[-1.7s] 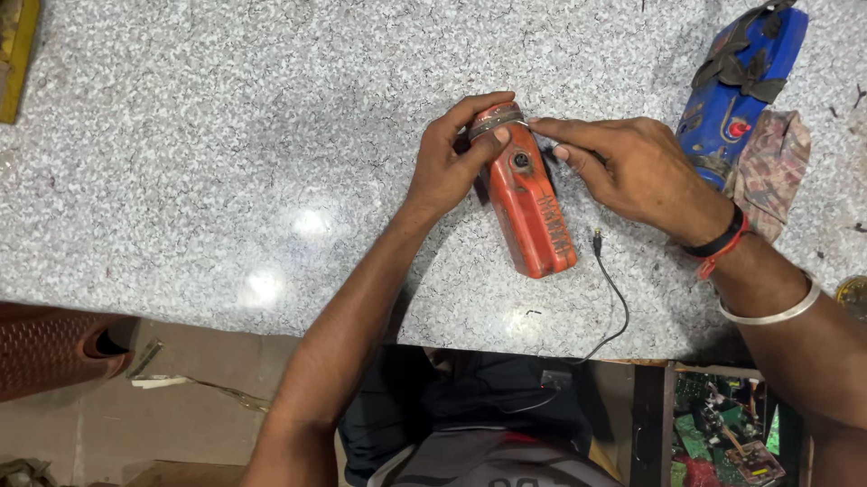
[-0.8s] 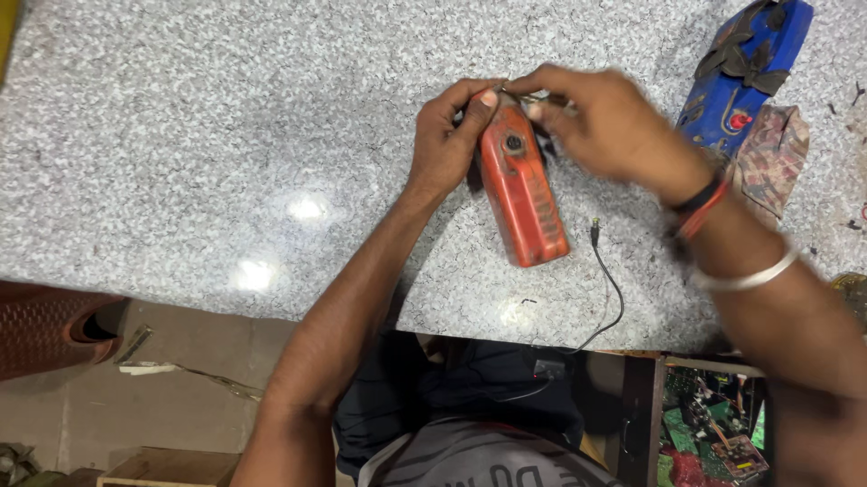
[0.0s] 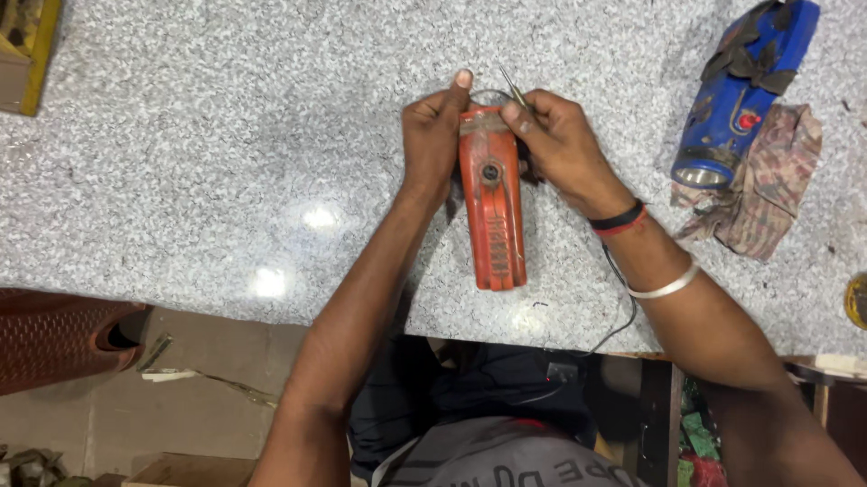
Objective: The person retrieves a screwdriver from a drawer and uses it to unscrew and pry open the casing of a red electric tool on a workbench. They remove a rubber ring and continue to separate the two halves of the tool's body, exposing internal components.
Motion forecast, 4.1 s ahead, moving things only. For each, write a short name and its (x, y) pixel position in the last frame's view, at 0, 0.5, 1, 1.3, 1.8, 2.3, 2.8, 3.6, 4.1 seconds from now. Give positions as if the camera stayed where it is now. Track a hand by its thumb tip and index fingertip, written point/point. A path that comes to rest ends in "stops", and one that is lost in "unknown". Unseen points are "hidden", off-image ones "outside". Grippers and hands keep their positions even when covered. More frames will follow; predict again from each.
red-orange flashlight with handle: (493, 198) (498, 183) (489, 186) (455, 196) (465, 189) (507, 209) (495, 192) (477, 191) (469, 191)
green tester screwdriver: (522, 101) (548, 80) (639, 78) (598, 108) (565, 138) (583, 125) (569, 122) (549, 133) (543, 134)
dark rubber ring: (490, 103) (518, 87) (625, 100) (631, 104) (641, 110) stops
left hand: (463, 78)/(477, 109) (507, 128)/(459, 63) (469, 96)/(471, 68) (405, 66)/(479, 66) (437, 73)/(471, 74) (505, 141)/(496, 89) (493, 124)/(502, 101) (480, 121)/(490, 100) (476, 116)/(486, 105)
right hand: (509, 107)/(501, 127) (535, 74)/(528, 95) (601, 98)/(624, 72) (592, 119)/(606, 91) (559, 149)/(562, 125) (576, 124)/(575, 111) (566, 126)/(562, 124) (542, 130)/(545, 138) (536, 131)/(539, 141)

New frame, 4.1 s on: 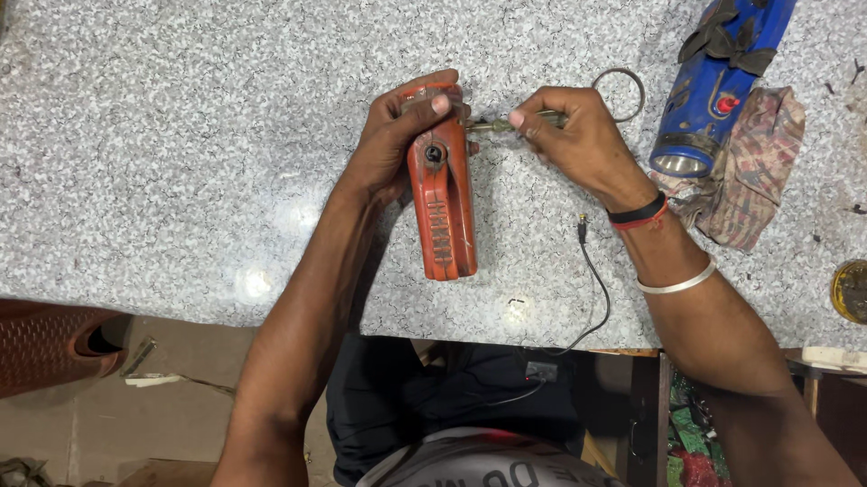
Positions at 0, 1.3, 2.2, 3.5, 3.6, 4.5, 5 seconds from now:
green tester screwdriver: (519, 123) (562, 103) (533, 116) (521, 128) (520, 136) (539, 160) (519, 149)
left hand: (445, 103)/(457, 92) (452, 96)/(464, 94) (454, 95)/(464, 95) (459, 104)/(465, 106) (466, 114)/(471, 110) (477, 129)/(482, 117) (470, 122)/(474, 110)
right hand: (511, 120)/(515, 131) (553, 101)/(556, 99) (538, 95)/(532, 118) (523, 122)/(509, 131) (527, 117)/(510, 147) (551, 119)/(527, 179) (509, 163)/(513, 141)

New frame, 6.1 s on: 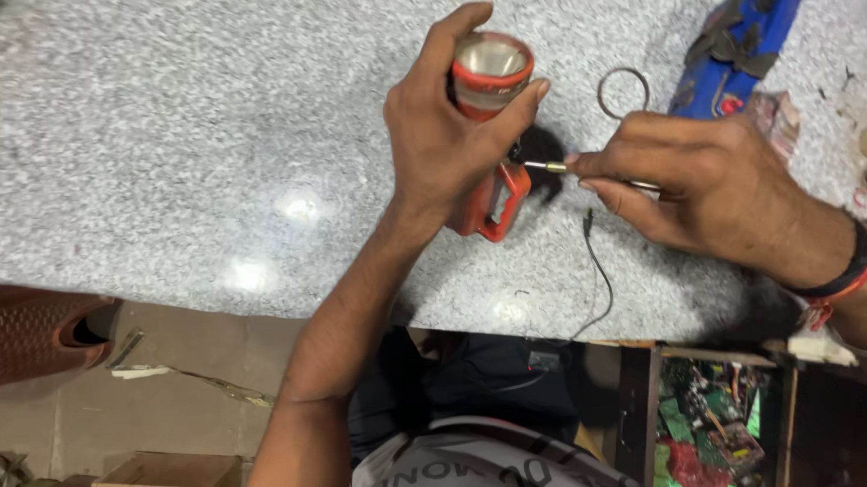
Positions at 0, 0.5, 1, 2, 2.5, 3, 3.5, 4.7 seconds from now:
red-orange flashlight with handle: (490, 135) (518, 139) (532, 142) (528, 141) (499, 139) (476, 129) (476, 133) (497, 113)
green tester screwdriver: (585, 173) (582, 193) (607, 189) (593, 202) (581, 213) (541, 228) (539, 209) (541, 193)
left hand: (545, 87)/(489, 3) (580, 96)/(524, 10) (593, 110)/(549, 22) (584, 113)/(540, 21) (549, 71)/(509, 39) (523, 19)/(489, 38) (517, 23)/(486, 49) (509, 227)/(501, 203)
right hand: (597, 194)/(591, 169) (594, 223)/(590, 201) (603, 206)/(599, 191) (572, 214)/(575, 200) (566, 221)/(571, 212) (545, 237)/(548, 220) (544, 231)/(538, 208) (535, 204)/(538, 194)

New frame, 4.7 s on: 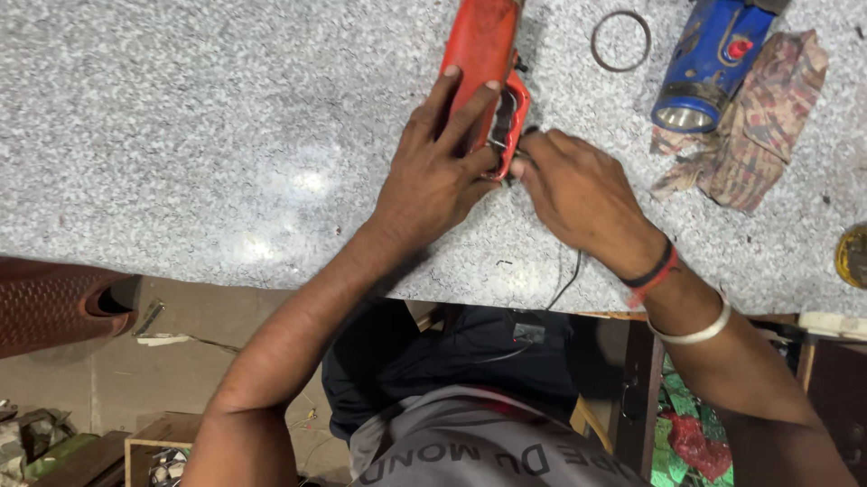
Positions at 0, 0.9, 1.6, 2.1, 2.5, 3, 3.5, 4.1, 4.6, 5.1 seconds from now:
red-orange flashlight with handle: (484, 68) (492, 83) (494, 79) (478, 70) (475, 87) (444, 71) (443, 70) (437, 67) (449, 55) (453, 48)
green tester screwdriver: (531, 156) (545, 179) (551, 177) (587, 180) (547, 212) (561, 142) (518, 124) (515, 125) (533, 120) (524, 135)
left hand: (499, 194)/(490, 167) (501, 206)/(489, 182) (504, 205)/(488, 179) (495, 197)/(494, 139) (492, 175)/(426, 75) (408, 112)/(414, 64) (383, 93)/(413, 63) (391, 99)/(405, 49) (420, 115)/(414, 54) (449, 126)/(429, 76)
right hand: (524, 167)/(528, 157) (519, 174)/(532, 176) (529, 177)/(545, 182) (565, 194)/(565, 174) (545, 222)/(551, 193) (561, 143)/(575, 114) (517, 122)/(532, 103) (509, 132)/(520, 113) (532, 122)/(525, 109) (510, 147)/(514, 128)

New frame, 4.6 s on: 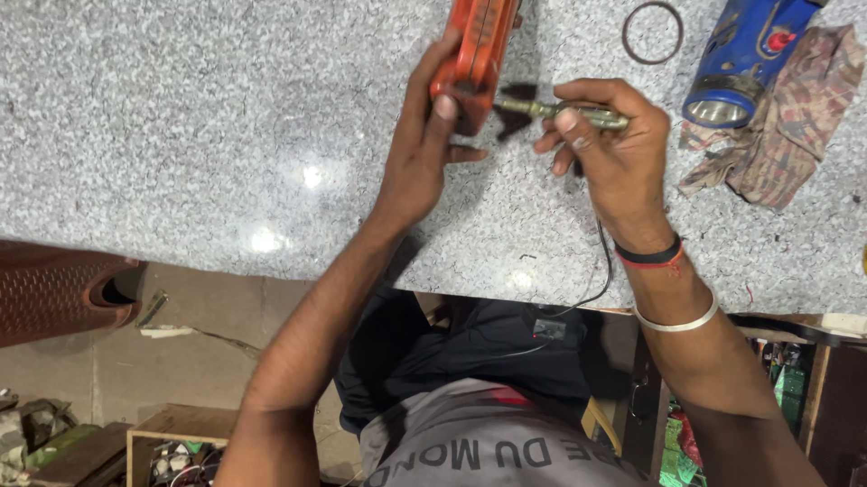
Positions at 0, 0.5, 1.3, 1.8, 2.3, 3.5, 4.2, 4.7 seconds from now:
green tester screwdriver: (562, 112) (553, 128) (527, 146) (516, 148) (507, 154) (501, 150) (497, 146) (508, 145)
left hand: (448, 105)/(441, 43) (474, 117)/(456, 65) (479, 132)/(440, 74) (459, 151)/(470, 112) (478, 158)/(479, 135) (477, 161)/(477, 136) (478, 161)/(480, 134) (473, 150)/(472, 123)
right hand: (562, 114)/(554, 101) (539, 139)/(542, 120) (518, 152)/(508, 146) (505, 160)/(492, 141) (511, 146)/(488, 164) (497, 153)/(481, 164) (494, 150)/(482, 163) (499, 134)/(492, 148)

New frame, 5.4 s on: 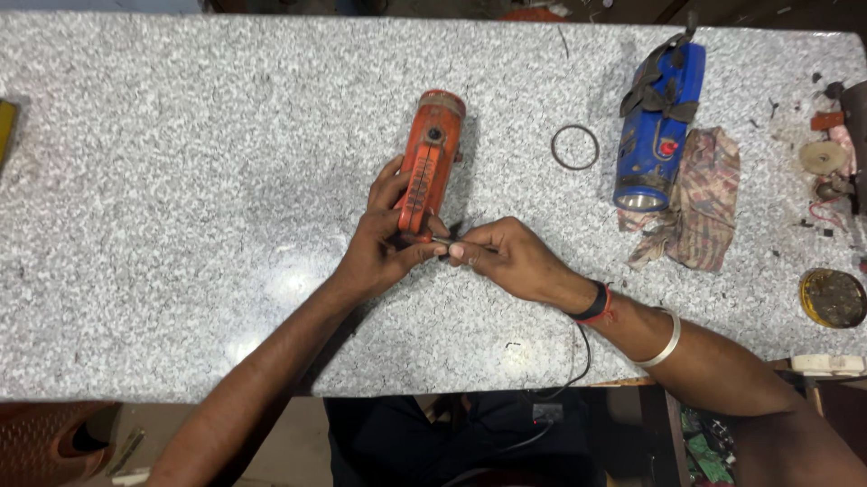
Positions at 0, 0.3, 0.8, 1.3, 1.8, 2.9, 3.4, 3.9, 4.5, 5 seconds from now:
red-orange flashlight with handle: (431, 164) (428, 159) (429, 157) (423, 155) (422, 158) (416, 153) stops
green tester screwdriver: (465, 246) (460, 242) (468, 238) (476, 230) (492, 226) (494, 206) (494, 210) (490, 214) (496, 205) (492, 214)
left hand: (443, 254)/(441, 235) (442, 248)/(439, 229) (443, 247)/(440, 225) (448, 244)/(443, 221) (433, 248)/(449, 208) (445, 238)/(444, 194) (434, 243)/(438, 183) (417, 238)/(421, 184) (423, 237)/(425, 202) (422, 238)/(423, 194)
right hand: (451, 252)/(451, 264) (453, 255)/(459, 235) (451, 245)/(457, 236) (483, 228)/(481, 233) (490, 227)/(491, 229) (500, 212)/(497, 203) (493, 215)/(494, 212) (493, 208)/(494, 213) (498, 210)/(496, 202) (499, 207)/(494, 211)

